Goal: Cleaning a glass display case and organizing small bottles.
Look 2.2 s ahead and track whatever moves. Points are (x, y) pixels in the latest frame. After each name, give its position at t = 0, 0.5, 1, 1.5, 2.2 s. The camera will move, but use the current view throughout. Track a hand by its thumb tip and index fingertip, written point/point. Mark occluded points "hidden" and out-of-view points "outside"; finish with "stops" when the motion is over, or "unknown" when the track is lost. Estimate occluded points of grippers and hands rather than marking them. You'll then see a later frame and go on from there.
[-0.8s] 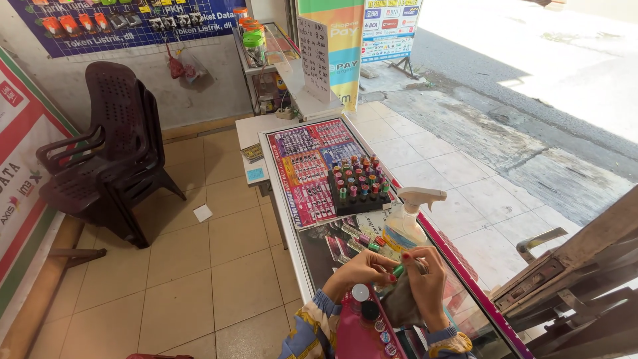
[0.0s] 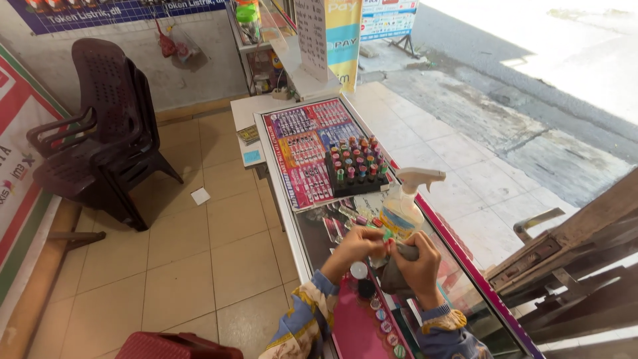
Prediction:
small glass bottle with green cap: (385, 246) (340, 277) (385, 353) (375, 326) (373, 310)
grey cleaning cloth: (397, 270) (405, 266) (408, 274) (407, 274) (421, 282)
left hand: (383, 244)/(390, 238) (344, 275)/(341, 257) outside/(384, 344) (378, 330)/(373, 320) (373, 315)/(367, 303)
right hand: (391, 241)/(408, 247) (405, 238)/(417, 242) (411, 242)/(423, 246) (406, 243)/(417, 247) (411, 250)/(416, 242)

